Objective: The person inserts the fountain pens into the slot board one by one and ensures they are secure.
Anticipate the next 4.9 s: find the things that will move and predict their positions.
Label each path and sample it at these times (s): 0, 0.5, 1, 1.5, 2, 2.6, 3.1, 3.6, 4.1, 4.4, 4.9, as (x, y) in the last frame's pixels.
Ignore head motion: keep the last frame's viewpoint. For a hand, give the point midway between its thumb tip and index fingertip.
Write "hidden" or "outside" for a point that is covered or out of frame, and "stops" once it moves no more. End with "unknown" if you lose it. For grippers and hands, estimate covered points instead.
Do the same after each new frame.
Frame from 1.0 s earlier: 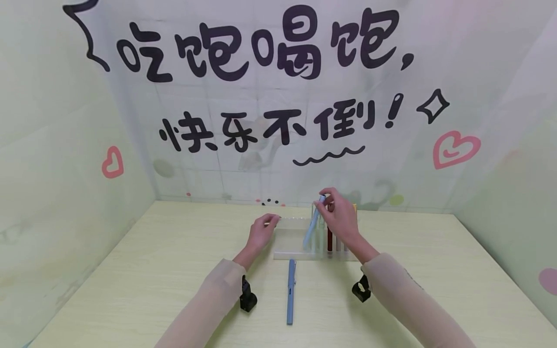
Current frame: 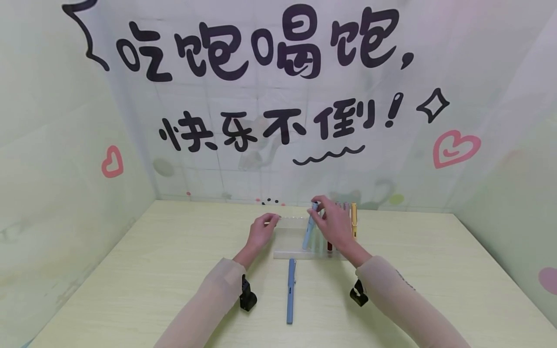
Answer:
right hand: (302, 206) (299, 208) (299, 209) (298, 210) (297, 209) (297, 209) (298, 209) (296, 229) (292, 248) (287, 258) (281, 265)

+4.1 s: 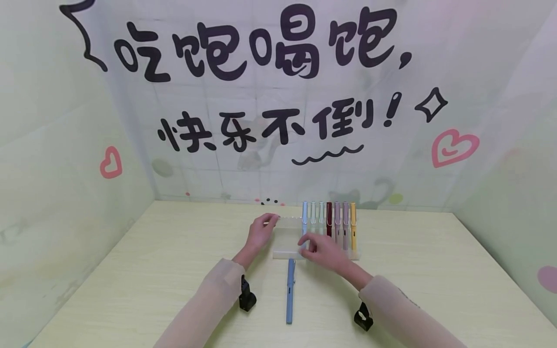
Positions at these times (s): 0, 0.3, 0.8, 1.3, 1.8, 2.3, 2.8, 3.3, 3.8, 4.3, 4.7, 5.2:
dark blue fountain pen: (290, 291) (290, 291) (290, 291) (292, 292) (294, 294) (304, 290) (306, 289) (307, 285) (308, 274) (308, 260) (306, 250) (305, 236)
right hand: (292, 248) (286, 258) (281, 265) (279, 270) (280, 272) (283, 269) (284, 266) (285, 260) (289, 248) (290, 235) (291, 225) (293, 212)

